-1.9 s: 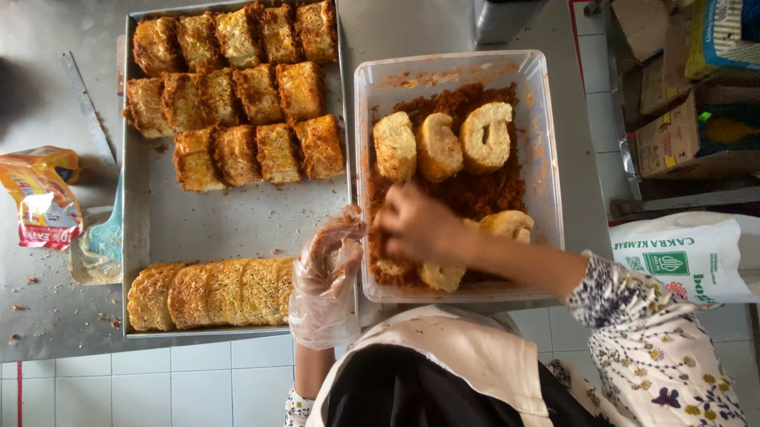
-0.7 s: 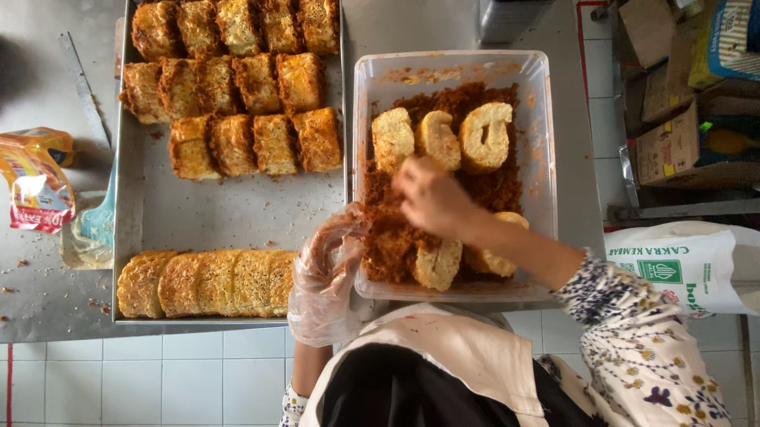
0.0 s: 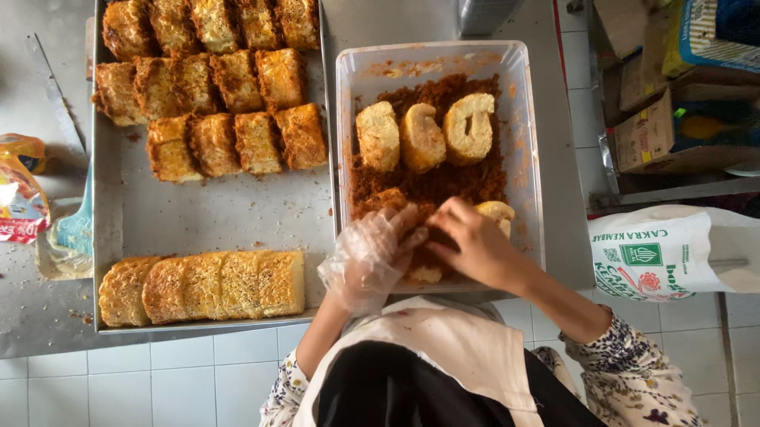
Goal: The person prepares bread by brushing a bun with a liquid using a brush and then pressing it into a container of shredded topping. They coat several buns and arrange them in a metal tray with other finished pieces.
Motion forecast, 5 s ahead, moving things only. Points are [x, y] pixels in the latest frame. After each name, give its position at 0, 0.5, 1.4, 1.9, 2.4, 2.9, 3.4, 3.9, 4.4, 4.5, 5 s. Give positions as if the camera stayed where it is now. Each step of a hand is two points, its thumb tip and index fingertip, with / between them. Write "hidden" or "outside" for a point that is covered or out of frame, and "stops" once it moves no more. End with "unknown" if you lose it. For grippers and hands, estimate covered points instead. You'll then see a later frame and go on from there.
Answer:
left hand: [412, 244]/[420, 212] [412, 231]/[407, 201] [396, 238]/[395, 210] [387, 229]/[384, 212] [378, 232]/[372, 204] [372, 231]/[364, 205] [374, 235]/[366, 209] [376, 236]/[371, 212] [376, 236]/[374, 213] [376, 235]/[371, 210] [379, 233]/[373, 206]
right hand: [427, 259]/[422, 236] [452, 197]/[417, 189] [483, 194]/[457, 201] [420, 283]/[401, 236] [472, 228]/[465, 207] [498, 268]/[489, 238] [489, 254]/[479, 236] [463, 211]/[459, 177] [460, 211]/[424, 194] [458, 206]/[425, 192] [450, 256]/[422, 224]

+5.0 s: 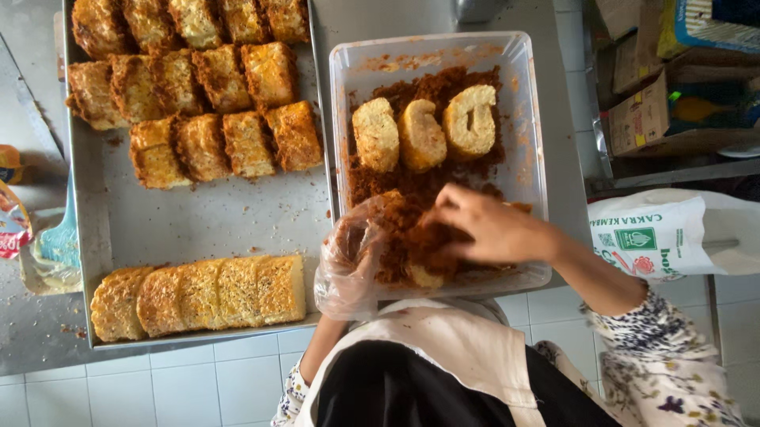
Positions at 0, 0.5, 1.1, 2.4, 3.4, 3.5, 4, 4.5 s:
rolled bread bun slice: [430, 253] [430, 253] [430, 253] [440, 243] [446, 245] [449, 254] stops
left hand: [378, 238]/[371, 210] [383, 237]/[378, 214] [435, 284]/[423, 228] [396, 238]/[406, 203] [448, 264]/[440, 228] [453, 274]/[448, 223] [435, 267]/[441, 208] [438, 279]/[472, 210]
right hand: [453, 257]/[422, 225] [430, 288]/[417, 259] [437, 255]/[431, 215] [418, 294]/[402, 277] [462, 242]/[455, 217] [453, 247]/[448, 225] [464, 258]/[458, 220] [522, 229]/[519, 201]

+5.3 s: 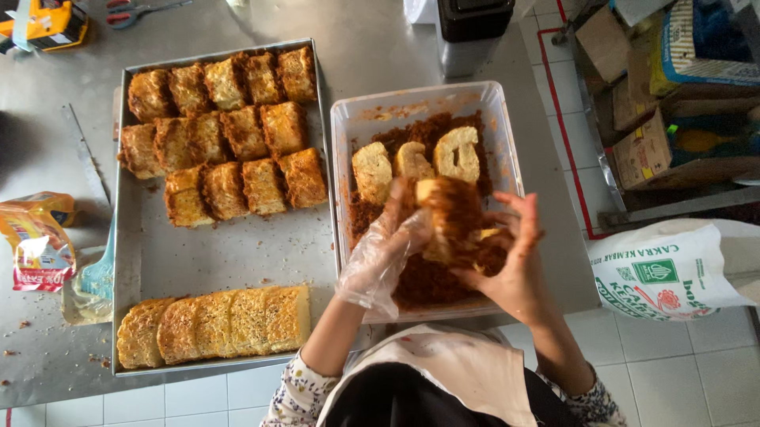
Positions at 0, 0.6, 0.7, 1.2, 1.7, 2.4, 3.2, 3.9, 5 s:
rolled bread bun slice: [448, 221] [398, 214] [400, 214] [401, 218] [407, 214] [410, 211] [400, 206] [407, 204] [412, 204]
left hand: [426, 233]/[404, 174] [361, 202]/[365, 182] [359, 197]/[371, 178] [382, 214]/[391, 200] [400, 219]/[383, 181] [407, 223]/[409, 195] [404, 228]/[406, 191] [394, 213]/[403, 196] [398, 211]/[395, 184]
right hand: [449, 266]/[533, 195] [441, 278]/[448, 242] [439, 286]/[447, 257] [458, 235]/[446, 191] [417, 235]/[415, 206] [419, 218]/[412, 188] [423, 212]/[423, 195] [428, 216]/[425, 194] [425, 199]/[422, 176]

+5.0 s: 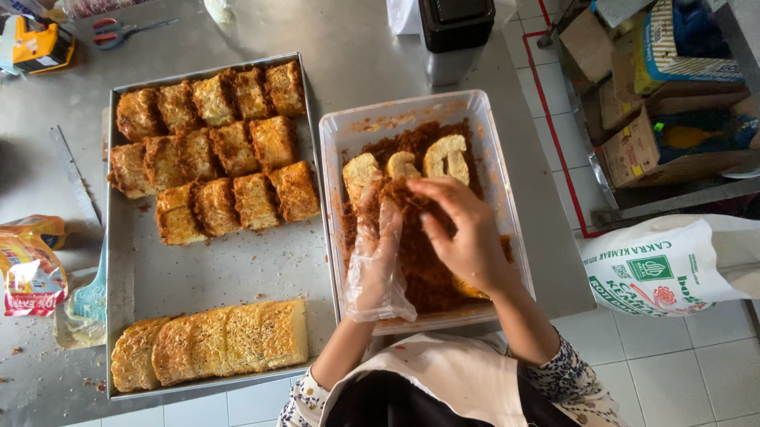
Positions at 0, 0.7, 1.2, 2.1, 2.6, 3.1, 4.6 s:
rolled bread bun slice: [406, 216] [407, 218] [416, 207] [404, 235] [406, 225] [414, 220] [409, 231]
left hand: [392, 224]/[389, 198] [397, 225]/[387, 197] [382, 245]/[378, 223] [386, 229]/[383, 201] [356, 233]/[371, 205] [383, 231]/[380, 203] [396, 234]/[385, 206]
right hand: [419, 211]/[415, 189] [410, 221]/[402, 195] [402, 249]/[448, 170] [434, 264]/[440, 262] [437, 239]/[437, 235] [412, 237]/[415, 218] [410, 237]/[417, 191]

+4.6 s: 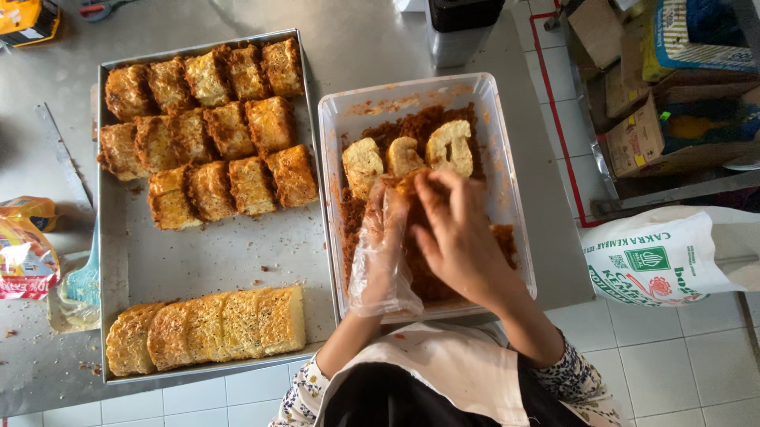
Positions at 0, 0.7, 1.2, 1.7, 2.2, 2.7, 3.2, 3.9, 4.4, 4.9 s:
rolled bread bun slice: [412, 216] [407, 211] [414, 216] [413, 220] [401, 216] [407, 230] [403, 221] [467, 216] [420, 230] [162, 220]
left hand: [397, 218]/[386, 188] [394, 215]/[385, 186] [398, 210]/[380, 178] [398, 204]/[392, 179] [384, 201]/[373, 176] [399, 213]/[393, 181] [375, 212]/[382, 182] [379, 201]/[399, 175] [418, 226]/[423, 199] [172, 218]/[163, 196]
right hand: [413, 223]/[420, 175] [412, 248]/[410, 225] [416, 220]/[418, 180] [422, 229]/[424, 192] [433, 244]/[427, 222] [426, 222]/[423, 198] [412, 266]/[421, 226] [476, 236]/[498, 157] [418, 283]/[488, 183] [484, 251]/[557, 172]

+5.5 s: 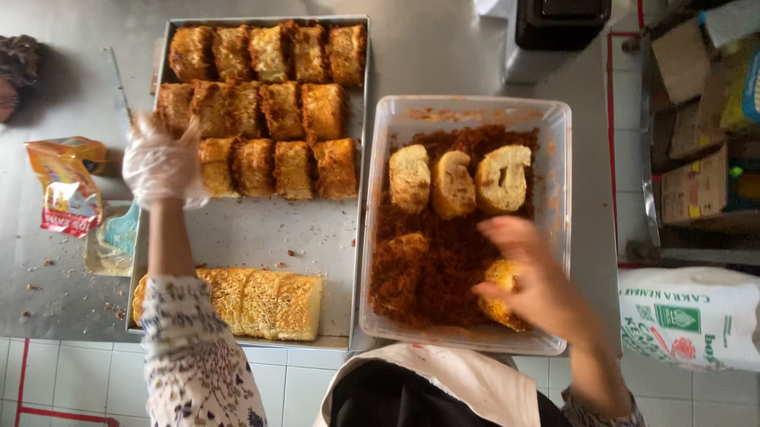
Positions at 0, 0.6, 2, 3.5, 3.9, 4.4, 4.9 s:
rolled bread bun slice: [173, 164] [186, 187] stops
rolled bread bun slice: [400, 267] [400, 267] [408, 268] [427, 245] [413, 241] [430, 240] [432, 246]
left hand: [203, 133]/[169, 126] [398, 265]/[416, 243] [436, 320]/[427, 250] [435, 266]/[426, 212] [380, 230]/[396, 217] [433, 252]/[408, 199] [466, 272]/[463, 229]
right hand: [476, 296]/[490, 228] [458, 268]/[450, 254] [456, 309]/[449, 284] [484, 272]/[504, 221] [446, 297]/[413, 285] [478, 271]/[470, 218] [458, 260]/[447, 231]

